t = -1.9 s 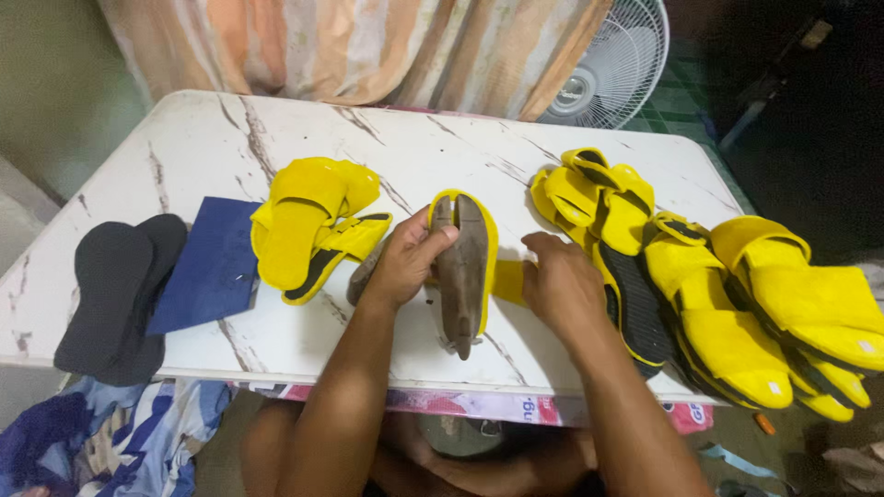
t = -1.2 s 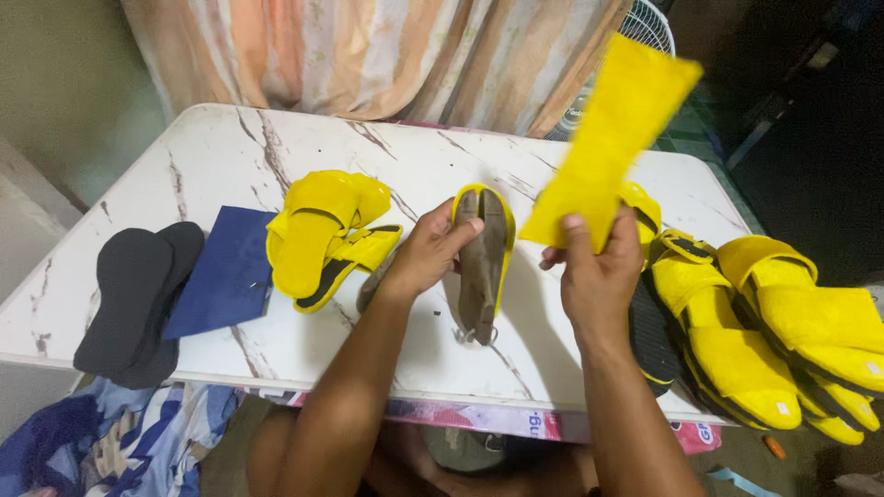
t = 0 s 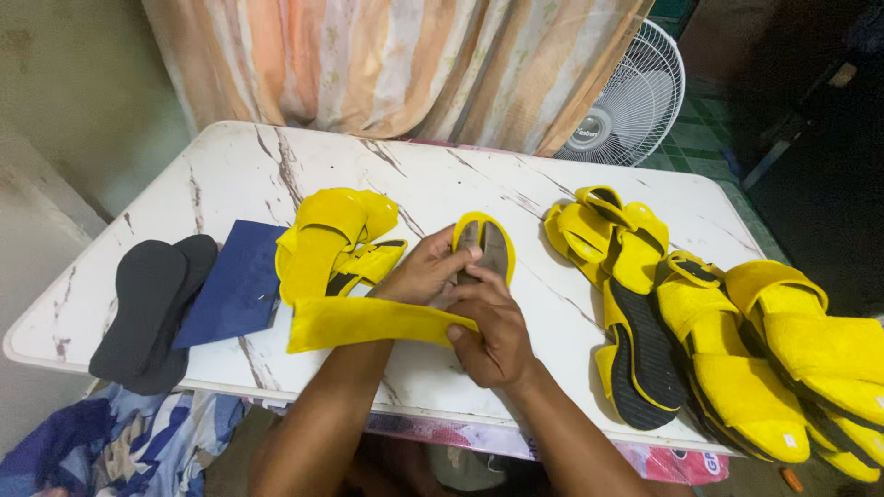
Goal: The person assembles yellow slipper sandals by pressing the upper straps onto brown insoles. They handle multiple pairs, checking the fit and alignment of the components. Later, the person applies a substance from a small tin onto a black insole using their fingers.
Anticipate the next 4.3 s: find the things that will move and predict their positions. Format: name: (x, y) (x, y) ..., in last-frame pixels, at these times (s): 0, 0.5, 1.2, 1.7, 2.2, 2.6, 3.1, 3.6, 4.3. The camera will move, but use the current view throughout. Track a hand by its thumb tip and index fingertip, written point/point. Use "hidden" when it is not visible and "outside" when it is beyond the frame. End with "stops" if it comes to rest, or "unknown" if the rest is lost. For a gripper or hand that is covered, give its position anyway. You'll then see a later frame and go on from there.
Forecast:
yellow fabric strap: (384, 320) (372, 327) (370, 347) (366, 357) (423, 393) (470, 339) (465, 320) (457, 317) (463, 313)
brown wooden shoe last: (479, 280) (482, 283) (476, 290) (477, 292) (471, 302) (472, 319) (473, 334) stops
yellow insole with black underside: (485, 272) (487, 276) (482, 284) (482, 287) (477, 292) (476, 306) (475, 317) stops
left hand: (478, 250)/(489, 238) (477, 262)/(489, 247) (465, 263)/(478, 257) (469, 259)/(473, 260) (464, 257)/(469, 259) (467, 270)/(469, 270) (467, 285)/(466, 283) (466, 282)/(465, 278) (464, 297)/(467, 275)
right hand: (454, 327)/(449, 315) (454, 351)/(454, 338) (460, 374)/(453, 361) (455, 375)/(451, 365) (519, 372)/(502, 354) (514, 328)/(531, 320) (491, 300)/(512, 289) (488, 290)/(511, 291) (514, 289)/(526, 274)

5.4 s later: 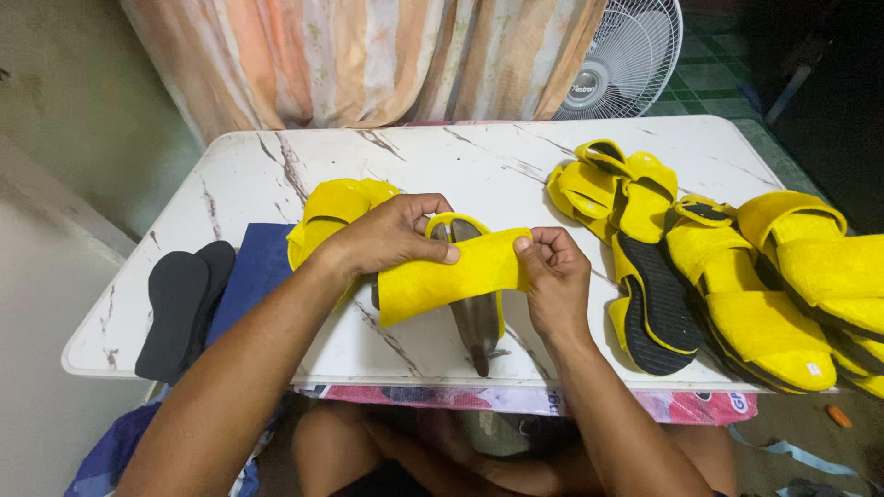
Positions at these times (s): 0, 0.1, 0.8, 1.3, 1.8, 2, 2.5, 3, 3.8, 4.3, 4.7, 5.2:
yellow fabric strap: (460, 272) (461, 273) (466, 276) (465, 275) (463, 264) (464, 258) (471, 252) (466, 254) (468, 253) (471, 251) (472, 251) (464, 259)
brown wooden shoe last: (471, 295) (471, 297) (475, 298) (473, 301) (473, 291) (474, 286) stops
yellow insole with black underside: (472, 280) (473, 282) (476, 283) (474, 284) (474, 275) (476, 271) stops
left hand: (454, 256)/(458, 237) (456, 256)/(462, 237) (460, 256)/(464, 239) (460, 255)/(467, 234) (455, 245)/(456, 227) (460, 234)/(463, 216) (466, 226)/(469, 208) (470, 229)/(470, 213) (477, 232)/(483, 218) (479, 233)/(483, 210) (480, 234)/(485, 209) (479, 238)/(482, 217)
right hand: (521, 240)/(523, 239) (520, 238)/(520, 236) (504, 242)/(491, 238) (495, 247)/(462, 233) (506, 242)/(474, 242) (512, 250)/(480, 252) (495, 259)/(472, 256) (508, 255)/(502, 245) (475, 325)/(503, 273) (477, 323)/(507, 272) (478, 322)/(509, 273) (509, 223)/(519, 182)

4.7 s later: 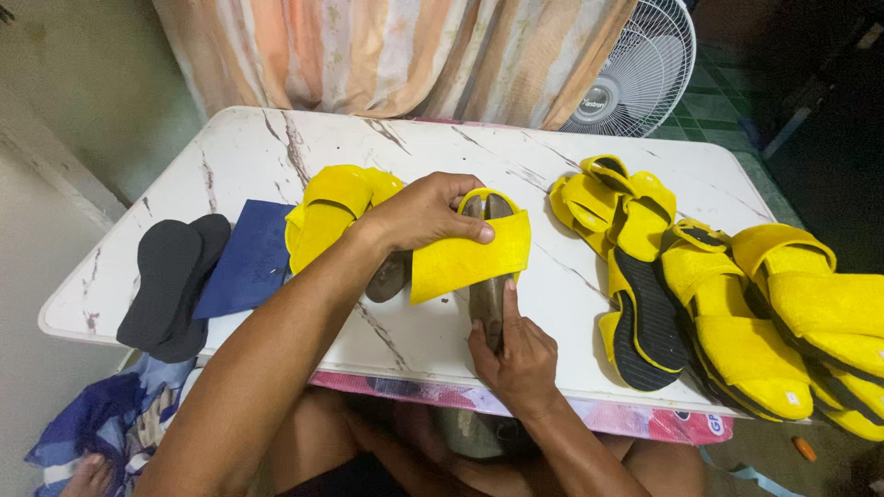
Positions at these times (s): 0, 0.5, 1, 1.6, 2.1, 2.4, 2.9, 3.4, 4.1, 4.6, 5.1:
yellow fabric strap: (479, 254) (470, 261) (477, 266) (493, 253) (503, 253) (503, 253) (503, 255) (505, 262) (498, 270) (510, 247) (523, 237)
brown wooden shoe last: (489, 283) (482, 284) (482, 285) (491, 278) (498, 284) (497, 288) (496, 290) (493, 296) (490, 306) (496, 286) (503, 284)
yellow insole with black underside: (488, 268) (484, 269) (486, 272) (495, 266) (503, 271) (503, 276) (501, 279) (496, 283) (491, 290) (492, 272) (495, 269)
left hand: (489, 237)/(495, 213) (488, 242)/(491, 222) (492, 252)/(495, 178) (464, 241)/(462, 237) (465, 227)/(462, 236) (467, 225)/(467, 232) (466, 223)/(467, 228) (472, 226)/(474, 229) (474, 231)/(504, 223) (481, 228)/(510, 229) (470, 246)/(505, 251)
right hand: (478, 325)/(514, 279) (519, 230)/(532, 191) (496, 226)/(484, 218) (511, 208)/(503, 204) (524, 212)/(514, 207) (524, 214)/(512, 210) (525, 216)/(512, 212) (527, 223)/(515, 215) (511, 227)/(500, 218) (539, 207)/(524, 197) (562, 196)/(542, 189)

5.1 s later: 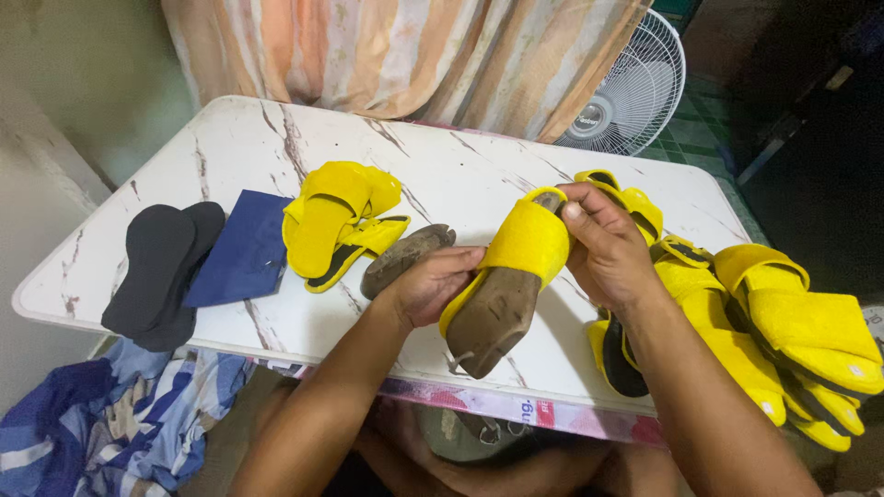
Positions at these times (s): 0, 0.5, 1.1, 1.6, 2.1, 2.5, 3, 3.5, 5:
yellow fabric strap: (529, 243) (529, 249) (503, 206) (521, 233) (516, 241) (516, 248) (516, 242) (513, 254) (498, 198)
brown wooden shoe last: (507, 287) (511, 289) (518, 258) hidden hidden hidden hidden hidden hidden
yellow insole with black underside: (500, 272) (506, 275) (494, 233) (518, 253) (513, 261) (515, 266) (507, 266) (515, 274) (498, 220)
left hand: (476, 249)/(509, 256) (505, 257)/(536, 276) (478, 225)/(487, 204) (506, 228)/(498, 212) (509, 238)/(517, 214) (515, 248)/(521, 227) (506, 251)/(517, 227) (521, 285)/(524, 235) (461, 177)/(488, 173)
right hand: (571, 205)/(551, 197) (562, 212)/(551, 199) (596, 200)/(581, 168) (561, 223)/(532, 209) (535, 228)/(532, 202) (540, 226)/(540, 206) (521, 242)/(527, 213) (536, 234)/(533, 218) (532, 241)/(506, 226)

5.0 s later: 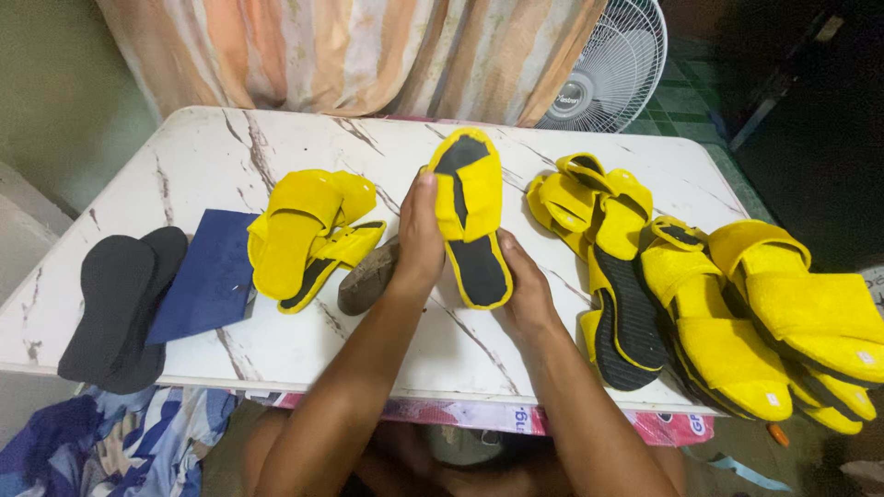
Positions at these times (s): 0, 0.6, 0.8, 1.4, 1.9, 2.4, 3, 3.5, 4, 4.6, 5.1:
yellow fabric strap: (468, 197) (433, 177) (422, 177) (457, 209) (470, 210) (482, 206) (484, 213) (478, 215) (463, 225) (464, 219) (498, 236)
brown wooden shoe last: hidden (446, 245) (476, 276) (527, 278) (531, 262) (531, 262) (531, 262) (531, 262) (531, 262) (523, 294) (495, 289)
yellow insole with black underside: (470, 221) (434, 204) (426, 207) (452, 233) (462, 235) (475, 227) (477, 232) (471, 239) (462, 250) (468, 246) (494, 260)
left hand: (424, 179)/(454, 171) (394, 185)/(456, 183) (372, 181)/(438, 163) (407, 191)/(477, 193) (430, 204)/(472, 215) (472, 239)/(473, 209) (475, 238)/(476, 220) (436, 218)/(459, 187) (445, 215)/(457, 204) (441, 209)/(451, 194) (489, 231)/(496, 197)
right hand: (507, 240)/(480, 224) (455, 298)/(473, 243) (480, 318)/(504, 263) (527, 273)/(546, 247) (476, 255)/(508, 198) (490, 242)/(513, 204) (485, 244)/(495, 219) (487, 253)/(501, 214) (501, 263)/(526, 224) (526, 343)/(552, 306) (489, 339)/(525, 299)

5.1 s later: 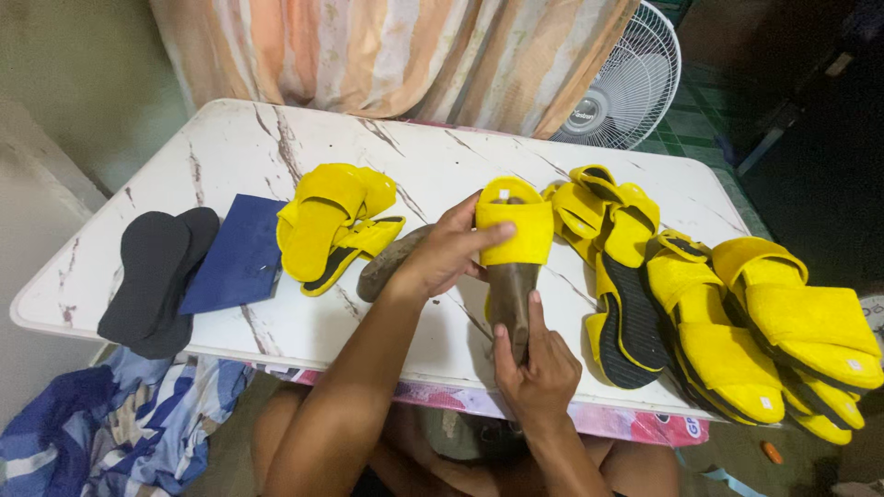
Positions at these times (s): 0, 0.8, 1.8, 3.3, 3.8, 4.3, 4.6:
yellow fabric strap: (515, 232) (516, 249) (499, 269) (510, 306) (503, 308) (512, 293) (505, 284)
brown wooden shoe last: (511, 277) (512, 285) (491, 292) (500, 336) (497, 339) (504, 325) (499, 311)
yellow insole with black underside: (510, 254) (512, 266) (496, 278) (505, 321) (499, 324) (508, 307) (502, 293)
left hand: (507, 226)/(515, 197) (516, 260)/(518, 211) (498, 278)/(508, 233) (503, 304)/(520, 255) (494, 306)/(514, 259) (512, 292)/(525, 248) (514, 290)/(523, 242)
right hand: (500, 328)/(537, 292) (488, 324)/(532, 292) (556, 305)/(551, 279) (553, 280)/(547, 277) (547, 279)/(546, 278) (526, 260)/(519, 251) (543, 295)/(519, 259)

